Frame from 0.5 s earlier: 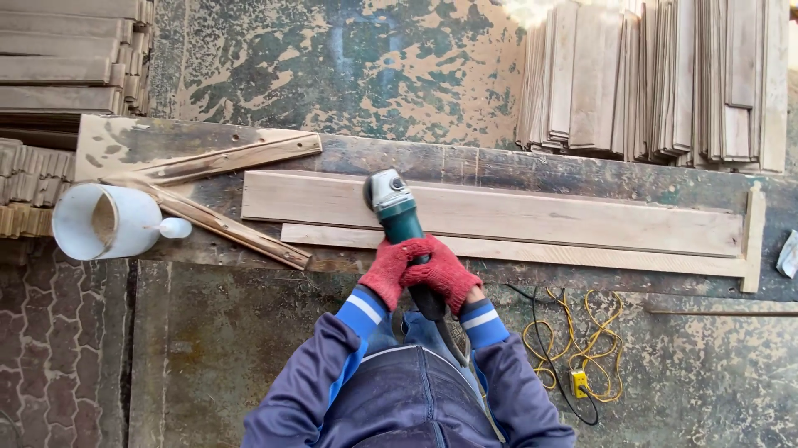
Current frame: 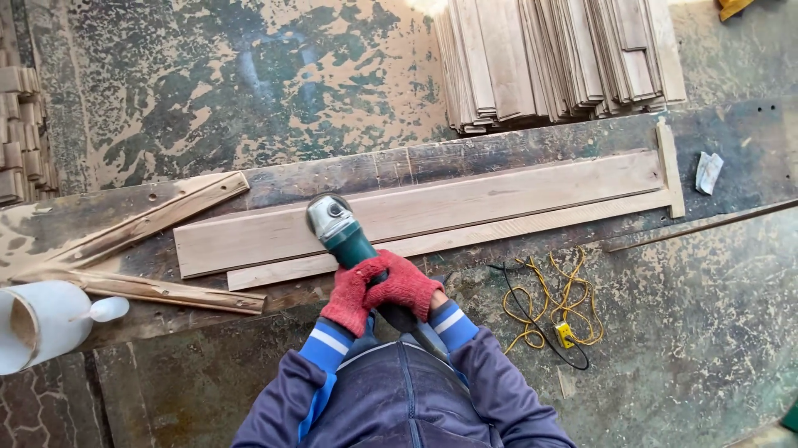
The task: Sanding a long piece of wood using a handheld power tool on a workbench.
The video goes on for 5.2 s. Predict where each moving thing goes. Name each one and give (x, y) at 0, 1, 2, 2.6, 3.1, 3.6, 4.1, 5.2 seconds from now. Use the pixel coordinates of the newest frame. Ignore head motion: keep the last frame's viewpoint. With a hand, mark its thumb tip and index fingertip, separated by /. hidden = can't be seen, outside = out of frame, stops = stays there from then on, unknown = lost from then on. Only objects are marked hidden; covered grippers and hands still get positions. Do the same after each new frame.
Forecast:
teal and silver angle grinder with sanding disc: (348, 246) (520, 228) (511, 236) (417, 240) (508, 226) (392, 237) (317, 244) (439, 226)
left hand: (390, 261)/(370, 254) (547, 253)/(528, 236) (532, 264)/(518, 247) (454, 251)/(427, 244) (529, 253)/(518, 240) (425, 239)/(407, 240) (358, 249)/(342, 245) (458, 235)/(454, 233)
right hand: (361, 306)/(362, 273) (518, 289)/(518, 268) (500, 293)/(503, 274) (430, 300)/(430, 280) (499, 283)/(501, 265) (402, 302)/(399, 282) (339, 303)/(337, 279) (446, 287)/(443, 269)

